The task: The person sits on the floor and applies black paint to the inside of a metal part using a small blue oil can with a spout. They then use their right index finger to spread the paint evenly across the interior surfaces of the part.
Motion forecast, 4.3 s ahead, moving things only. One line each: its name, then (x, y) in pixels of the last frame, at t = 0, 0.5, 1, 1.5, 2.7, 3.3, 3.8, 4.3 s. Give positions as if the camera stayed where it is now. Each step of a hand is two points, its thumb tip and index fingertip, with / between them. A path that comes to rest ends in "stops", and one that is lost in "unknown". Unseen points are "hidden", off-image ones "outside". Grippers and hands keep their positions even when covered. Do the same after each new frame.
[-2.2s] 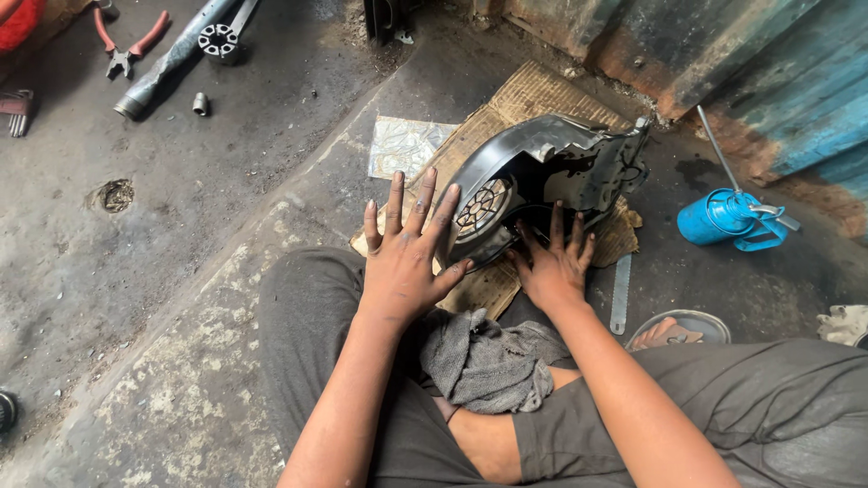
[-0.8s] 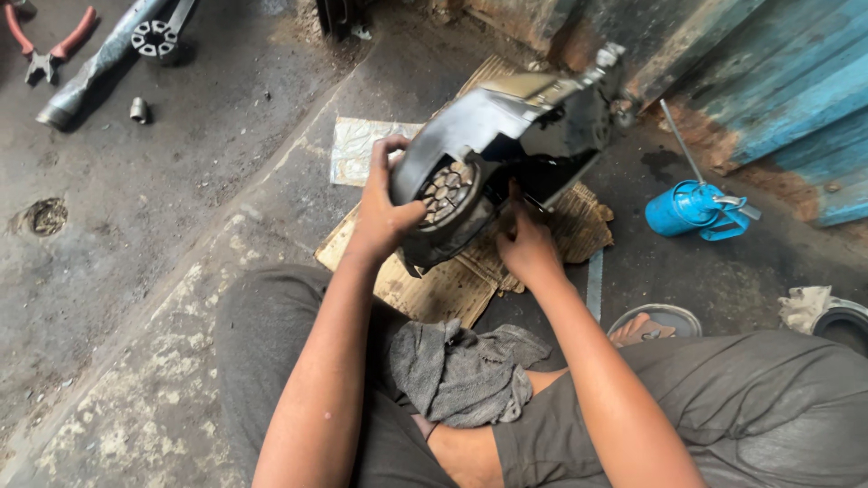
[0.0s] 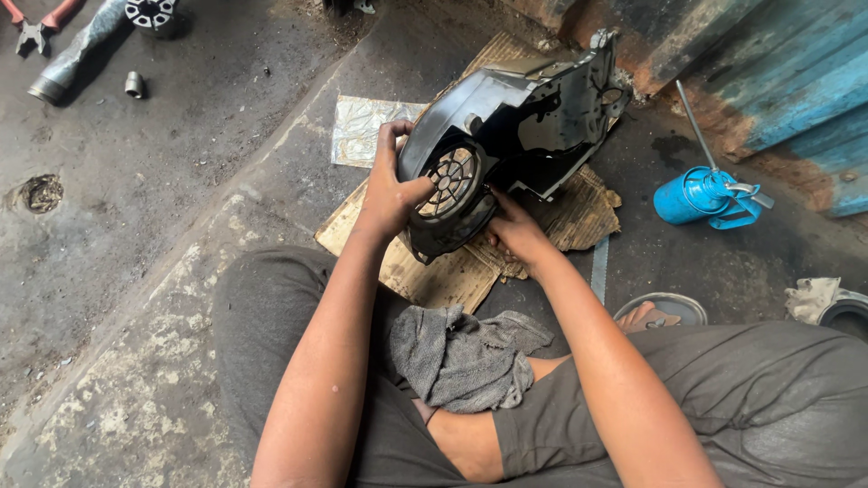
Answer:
black fan cover with round grille: (505, 142) (499, 139) (497, 138) (496, 139) (465, 109) (465, 85) (476, 88) (442, 82)
left hand: (428, 183)/(411, 130) (422, 180)/(404, 130) (420, 181)/(404, 131) (418, 182)/(403, 133) (411, 213)/(404, 168) (420, 191)/(415, 171) (429, 192)/(423, 167) (435, 193)/(432, 183)
right hand: (490, 223)/(490, 187) (484, 252)/(477, 212) (503, 247)/(491, 212) (510, 238)/(499, 195) (519, 225)/(512, 177) (482, 220)/(498, 166) (465, 230)/(485, 176) (487, 224)/(485, 172)

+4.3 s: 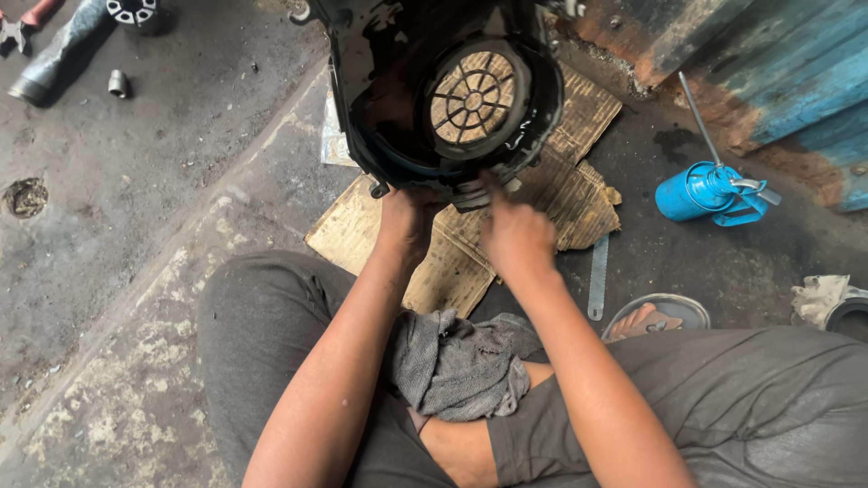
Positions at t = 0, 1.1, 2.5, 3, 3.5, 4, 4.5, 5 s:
black fan cover with round grille: (441, 75) (460, 79) (476, 80) (425, 67) (443, 198) (448, 120) (481, 81) (479, 103)
left hand: (433, 192)/(431, 182) (428, 184)/(411, 146) (423, 182)/(401, 140) (439, 187)/(441, 175) (428, 191)/(431, 170) (461, 185)/(466, 162) (397, 216)/(392, 177) (373, 158)/(373, 134)
right hand: (488, 226)/(485, 171) (460, 228)/(463, 174) (493, 233)/(494, 178) (508, 209)/(513, 149) (530, 203)/(534, 164) (542, 169)/(538, 147) (598, 157)/(596, 141) (618, 148)/(618, 127)

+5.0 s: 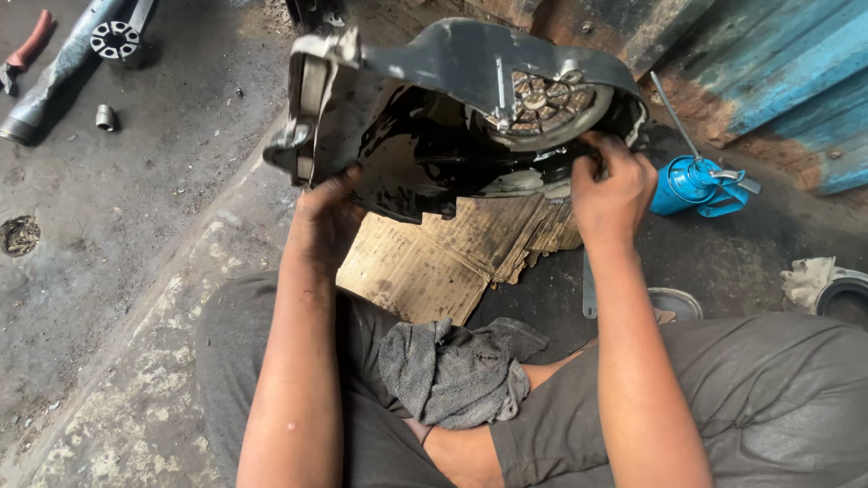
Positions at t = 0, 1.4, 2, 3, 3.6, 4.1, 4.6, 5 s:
black fan cover with round grille: (454, 122) (458, 136) (435, 119) (407, 95) (434, 76) (492, 74) (499, 80) (537, 93)
left hand: (356, 179)/(355, 157) (391, 186)/(394, 181) (378, 189)/(378, 172) (376, 184)/(375, 167) (401, 179)/(422, 180) (433, 203)/(430, 197) (399, 197)/(398, 175) (424, 200)/(427, 173)
right hand: (590, 158)/(588, 138) (472, 234)/(478, 179) (460, 229)/(463, 184) (452, 230)/(459, 180) (516, 186)/(516, 128) (595, 150)/(625, 84) (588, 150)/(604, 77) (504, 216)/(491, 165)

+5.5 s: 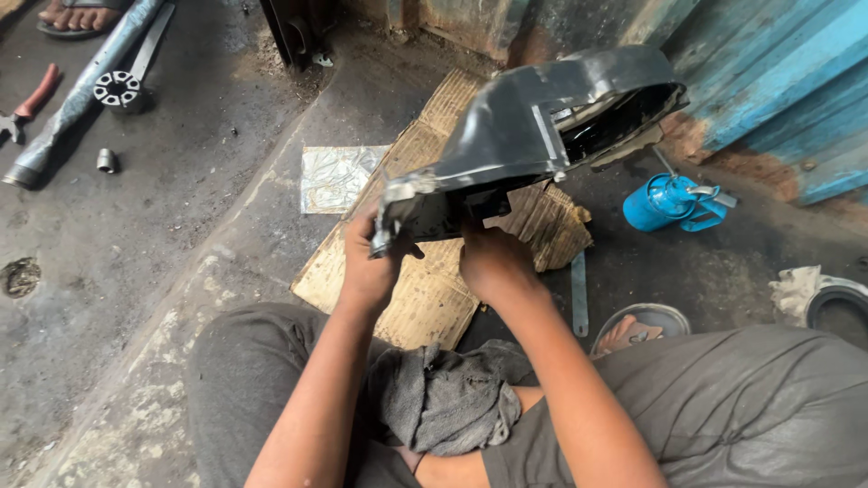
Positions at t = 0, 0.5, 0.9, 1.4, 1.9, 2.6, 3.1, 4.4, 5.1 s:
black fan cover with round grille: (522, 138) (503, 142) (492, 141) (462, 143) (483, 152) (460, 129) (461, 121) (480, 144) (443, 128)
left hand: (410, 235)/(409, 201) (402, 232)/(393, 201) (397, 231)/(393, 207) (388, 232)/(384, 206) (400, 243)/(398, 212) (389, 228)/(380, 196) (382, 223)/(374, 195) (375, 223)/(367, 201) (366, 225)/(350, 193)
right hand: (485, 253)/(483, 238) (483, 250)/(472, 226) (486, 255)/(469, 217) (533, 242)/(513, 199) (550, 227)/(535, 189) (475, 247)/(462, 207) (483, 237)/(466, 191) (464, 259)/(433, 215) (449, 261)/(431, 209)

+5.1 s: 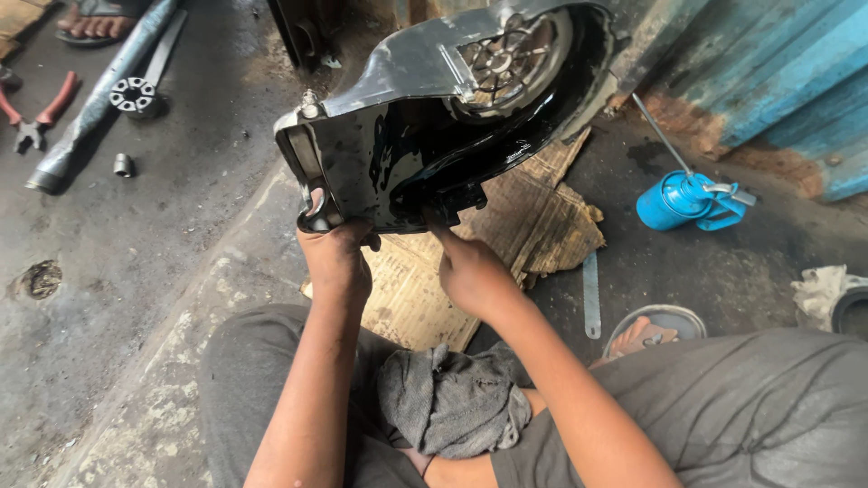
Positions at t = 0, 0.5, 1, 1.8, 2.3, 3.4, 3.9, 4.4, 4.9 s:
black fan cover with round grille: (448, 125) (440, 114) (414, 111) (427, 70) (452, 160) (442, 176) (452, 179) (457, 181) (470, 179)
left hand: (368, 223)/(352, 190) (370, 221)/(351, 192) (373, 227)/(356, 215) (461, 231)/(485, 240) (440, 238)/(446, 242) (361, 206)/(371, 188) (371, 211)/(373, 196) (379, 215)/(378, 202) (404, 220)/(400, 184)
right hand: (453, 260)/(434, 208) (445, 263)/(435, 205) (463, 241)/(443, 200) (552, 175)/(539, 120) (533, 215)/(519, 178) (546, 211)/(525, 175) (552, 216)/(525, 182) (540, 239)/(527, 213) (496, 281)/(466, 265)

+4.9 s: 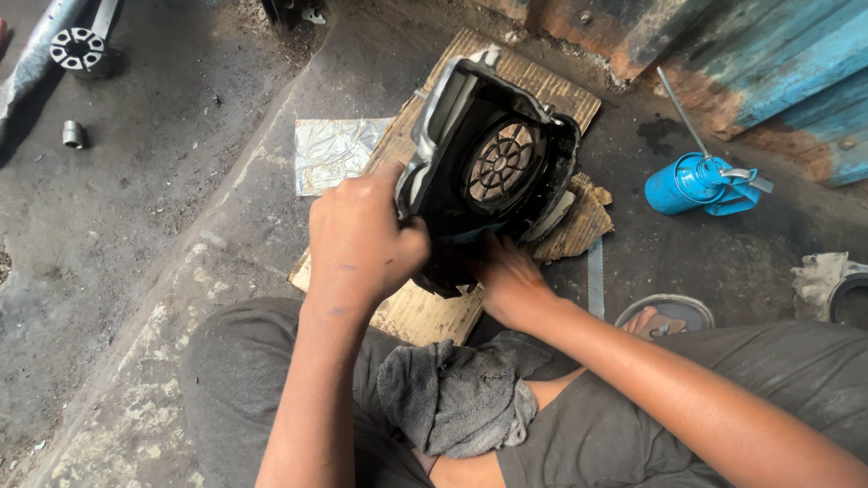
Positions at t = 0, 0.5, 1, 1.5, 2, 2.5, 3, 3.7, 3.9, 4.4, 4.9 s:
left hand: (405, 221)/(400, 177) (402, 227)/(395, 177) (398, 220)/(392, 190) (400, 226)/(394, 182) (401, 226)/(395, 186) (406, 228)/(402, 191) (399, 224)/(389, 205) (399, 220)/(392, 201) (398, 223)/(391, 181) (397, 221)/(393, 204) (393, 217)/(387, 195)
right hand: (497, 275)/(464, 257) (562, 223)/(533, 204) (525, 235)/(508, 193) (524, 231)/(509, 205) (547, 204)/(540, 180) (477, 255)/(466, 268) (512, 227)/(505, 195) (482, 239)/(483, 224) (493, 235)/(484, 206) (491, 232)/(479, 213) (500, 239)/(489, 215)

